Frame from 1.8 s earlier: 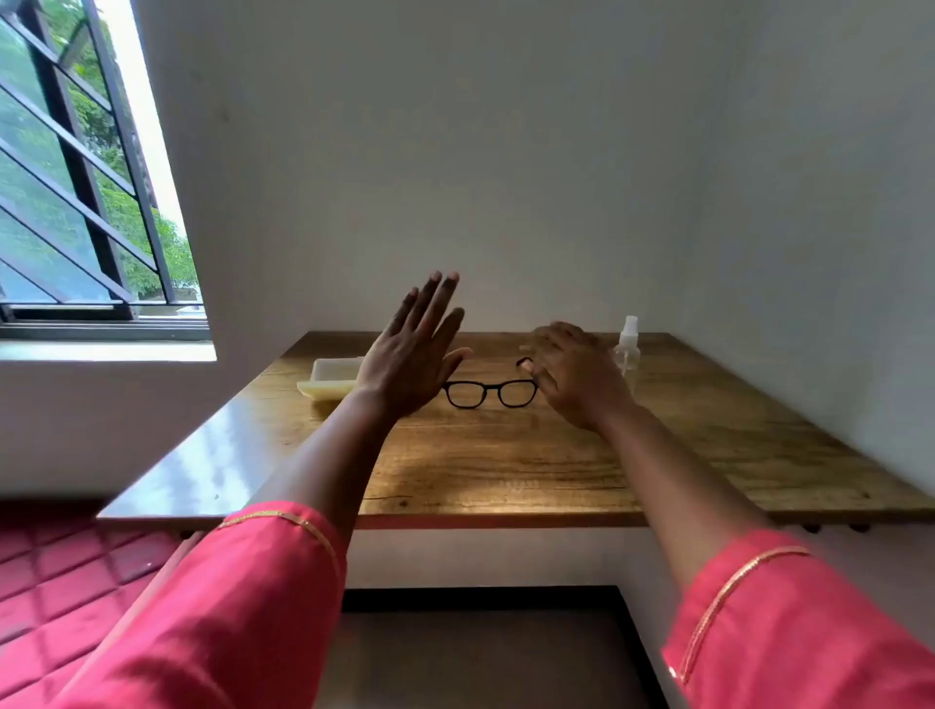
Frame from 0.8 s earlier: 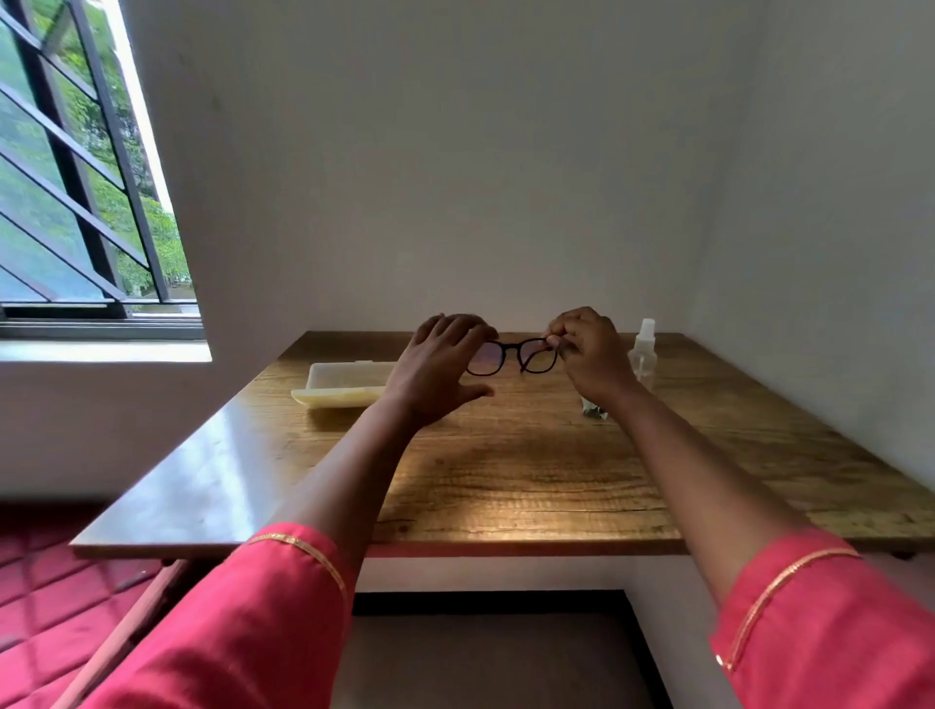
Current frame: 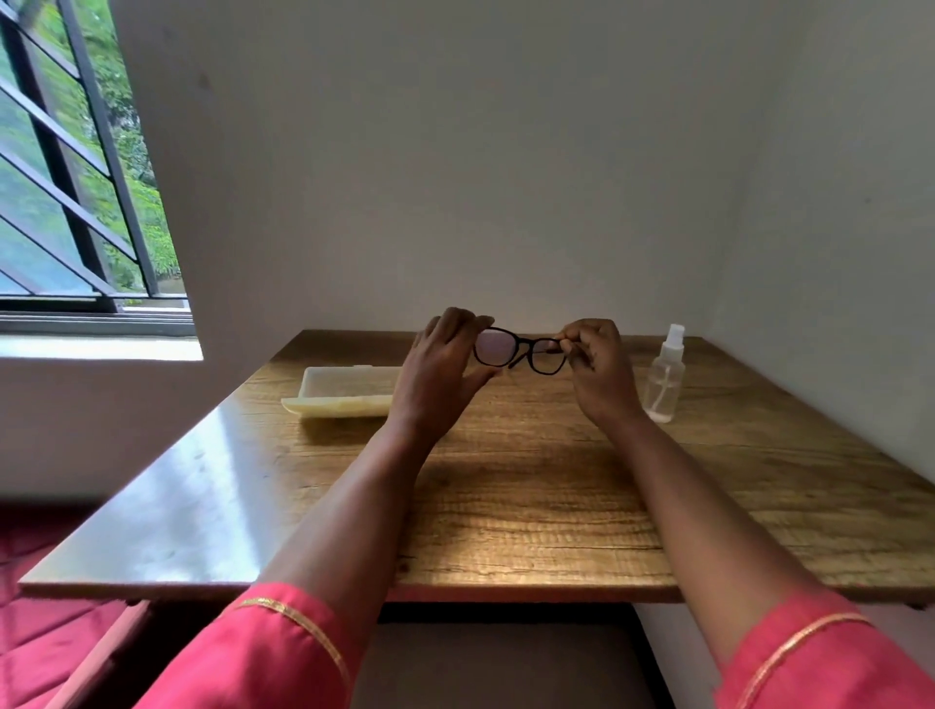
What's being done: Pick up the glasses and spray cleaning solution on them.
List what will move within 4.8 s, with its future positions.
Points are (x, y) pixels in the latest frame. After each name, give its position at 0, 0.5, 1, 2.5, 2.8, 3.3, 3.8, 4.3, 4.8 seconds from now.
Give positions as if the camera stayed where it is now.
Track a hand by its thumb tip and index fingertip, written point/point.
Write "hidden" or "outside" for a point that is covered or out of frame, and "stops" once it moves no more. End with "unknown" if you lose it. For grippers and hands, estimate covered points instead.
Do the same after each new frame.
black-framed eyeglasses: (522, 349) (523, 338) (516, 340) (506, 333) stops
small clear spray bottle: (665, 377) hidden hidden (530, 356) (525, 354) (562, 348) (579, 346) (645, 337) (684, 355)
left hand: (493, 374)/(485, 320) (488, 363)/(484, 319) (482, 364)/(476, 322) (480, 357)/(468, 318) (483, 355)/(470, 318) (477, 358)/(467, 316) stops
right hand: (566, 343)/(559, 340) (609, 328)/(614, 298) (637, 391)/(681, 310) (520, 377)/(505, 310) (518, 371)/(502, 309) (545, 359)/(543, 291) (562, 357)/(562, 298) (634, 349)/(659, 311) (665, 368)/(707, 347)

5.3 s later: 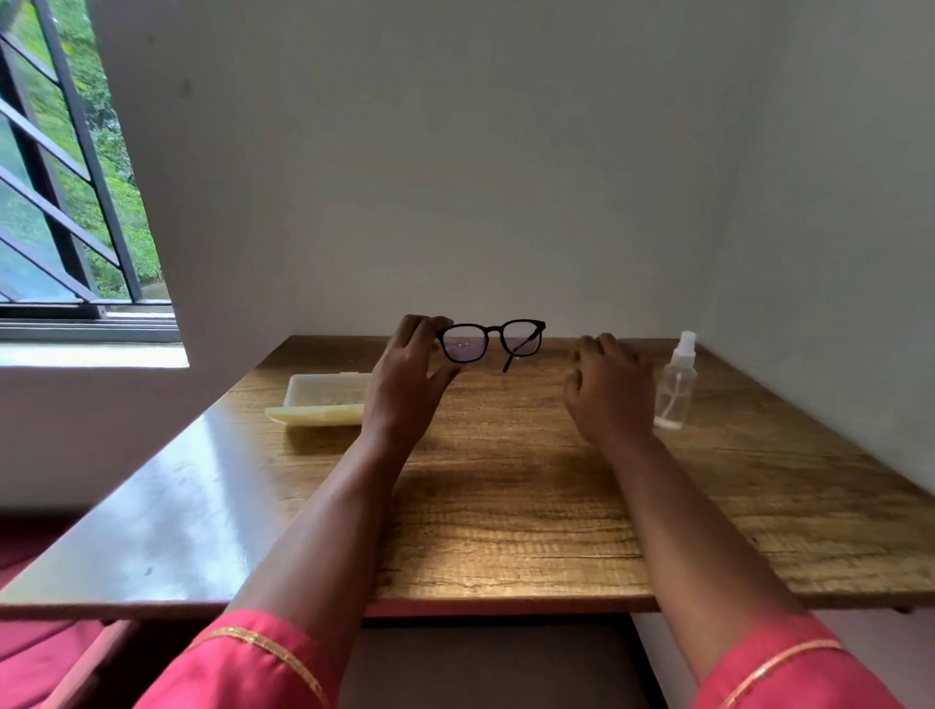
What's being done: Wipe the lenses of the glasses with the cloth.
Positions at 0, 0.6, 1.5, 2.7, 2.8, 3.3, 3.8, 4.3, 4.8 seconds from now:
gray-green cleaning cloth: (573, 416) (540, 416) (513, 323) (481, 332) (477, 333) (484, 337) (481, 344) (488, 329) (457, 350)
right hand: (580, 367)/(581, 353) (539, 397)/(551, 378) (524, 320)/(528, 299) (499, 349)/(483, 326) (497, 352)/(480, 329) (506, 346)/(489, 331) (503, 351)/(493, 349) (503, 344)/(505, 343) (474, 370)/(460, 349)

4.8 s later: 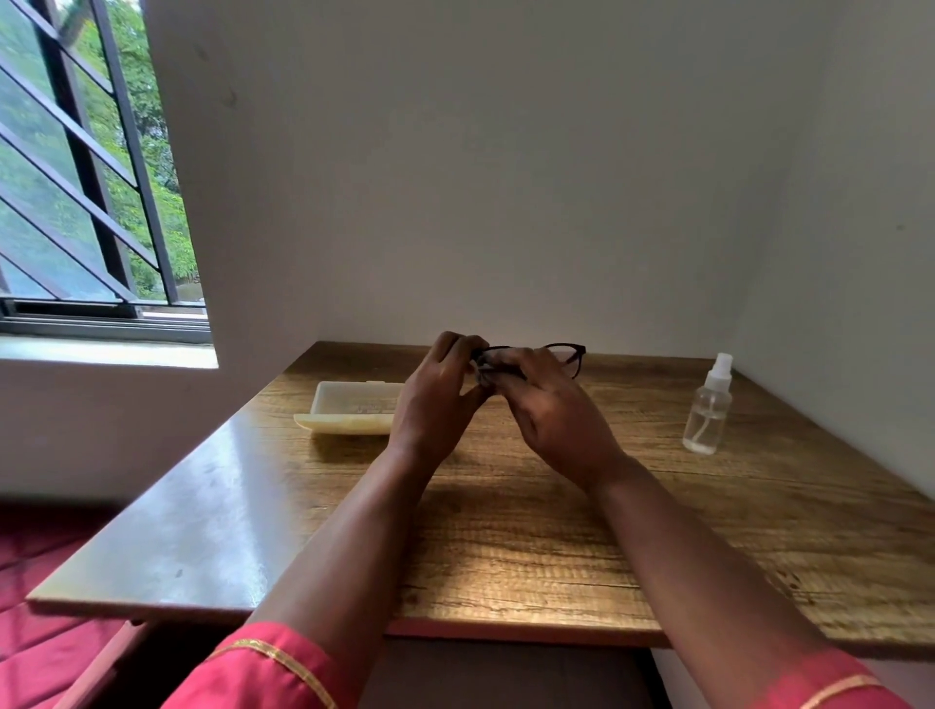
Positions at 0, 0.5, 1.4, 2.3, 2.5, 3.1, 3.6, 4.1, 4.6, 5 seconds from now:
gray-green cleaning cloth: (489, 365) (492, 368) (554, 341) (567, 350) (578, 349) (579, 370) (553, 362) (567, 349) (582, 343) (533, 354)
right hand: (504, 386)/(490, 364) (506, 387)/(491, 364) (565, 364)/(552, 343) (573, 357)/(575, 343) (580, 357)/(582, 321) (569, 353)/(592, 358) (551, 361)/(547, 353) (573, 357)/(564, 338) (592, 348)/(583, 332) (548, 370)/(533, 349)

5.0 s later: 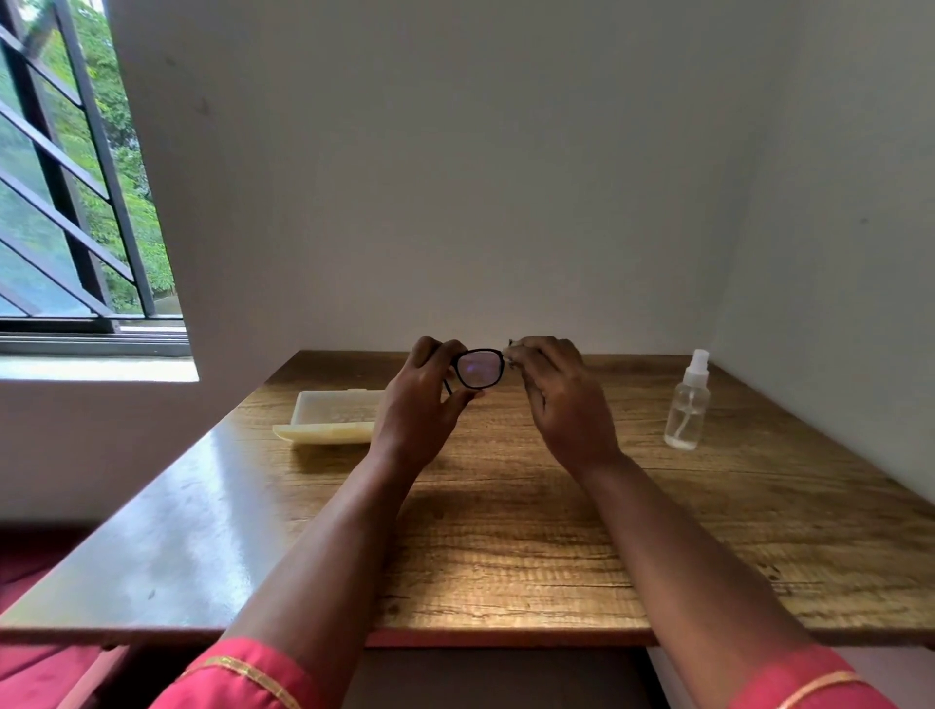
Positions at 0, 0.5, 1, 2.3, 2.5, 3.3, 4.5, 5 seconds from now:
gray-green cleaning cloth: (511, 357) (555, 354) (524, 360) (529, 364) (554, 360) (554, 365) (553, 362) (473, 376)
right hand: (527, 372)/(511, 352) (565, 361)/(553, 348) (535, 364)/(526, 353) (534, 364)/(529, 359) (557, 360)/(551, 353) (555, 372)/(547, 366) (560, 365)/(550, 355) (485, 399)/(469, 384)

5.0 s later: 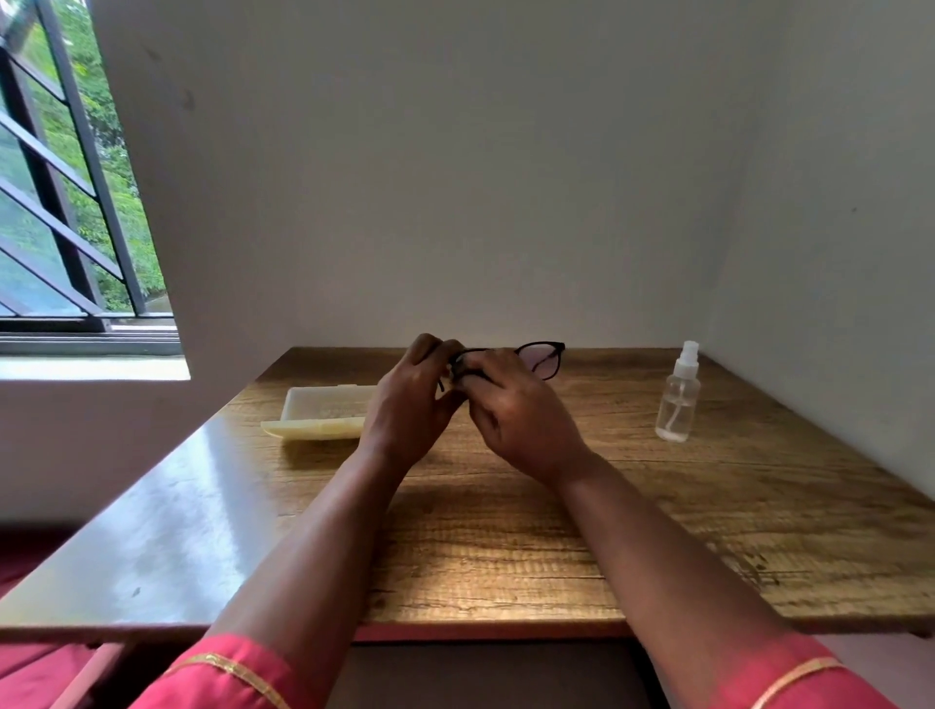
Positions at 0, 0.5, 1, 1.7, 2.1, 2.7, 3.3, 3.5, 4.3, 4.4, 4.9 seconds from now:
gray-green cleaning cloth: (462, 370) (473, 375) (484, 375) (472, 380) (479, 351) (497, 347) (470, 366) (478, 363) (472, 353) (484, 346) (465, 354)
right hand: (474, 392)/(458, 378) (487, 389)/(470, 375) (498, 388)/(478, 372) (487, 390)/(471, 375) (492, 369)/(483, 350) (510, 372)/(493, 351) (491, 368)/(475, 360) (498, 364)/(492, 357) (487, 374)/(468, 349) (498, 367)/(480, 347) (481, 376)/(463, 351)

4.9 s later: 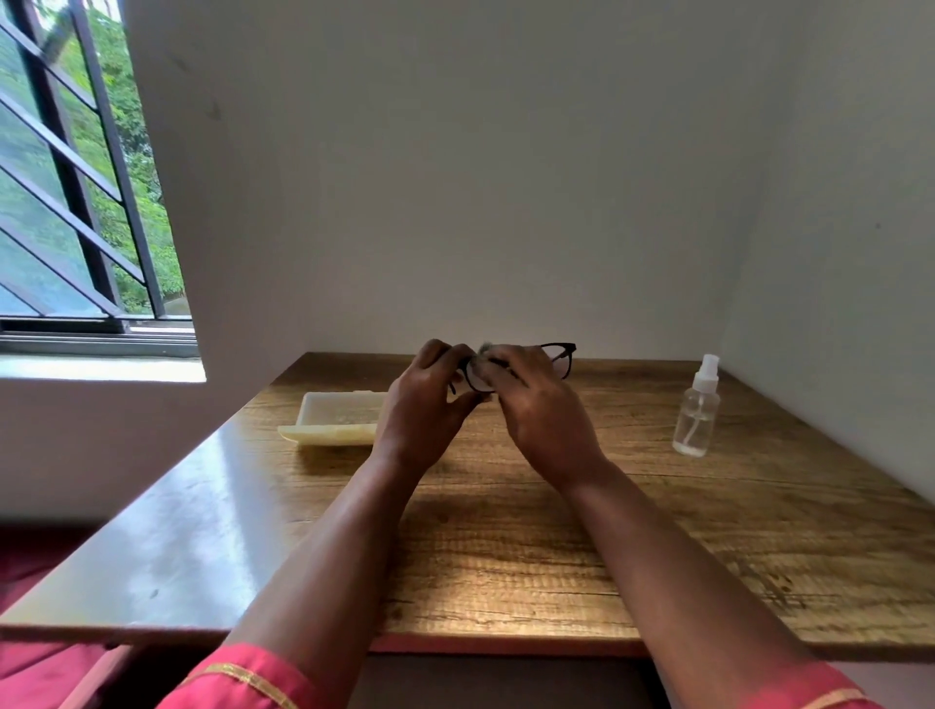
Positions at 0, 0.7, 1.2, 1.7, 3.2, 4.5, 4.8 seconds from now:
gray-green cleaning cloth: (482, 363) (497, 354) (488, 361) (480, 369) (556, 363) (544, 369) (551, 372)
right hand: (497, 386)/(480, 360) (510, 378)/(497, 355) (499, 379)/(488, 359) (490, 383)/(483, 361) (567, 375)/(556, 362) (553, 378)/(543, 367) (560, 381)/(552, 371)

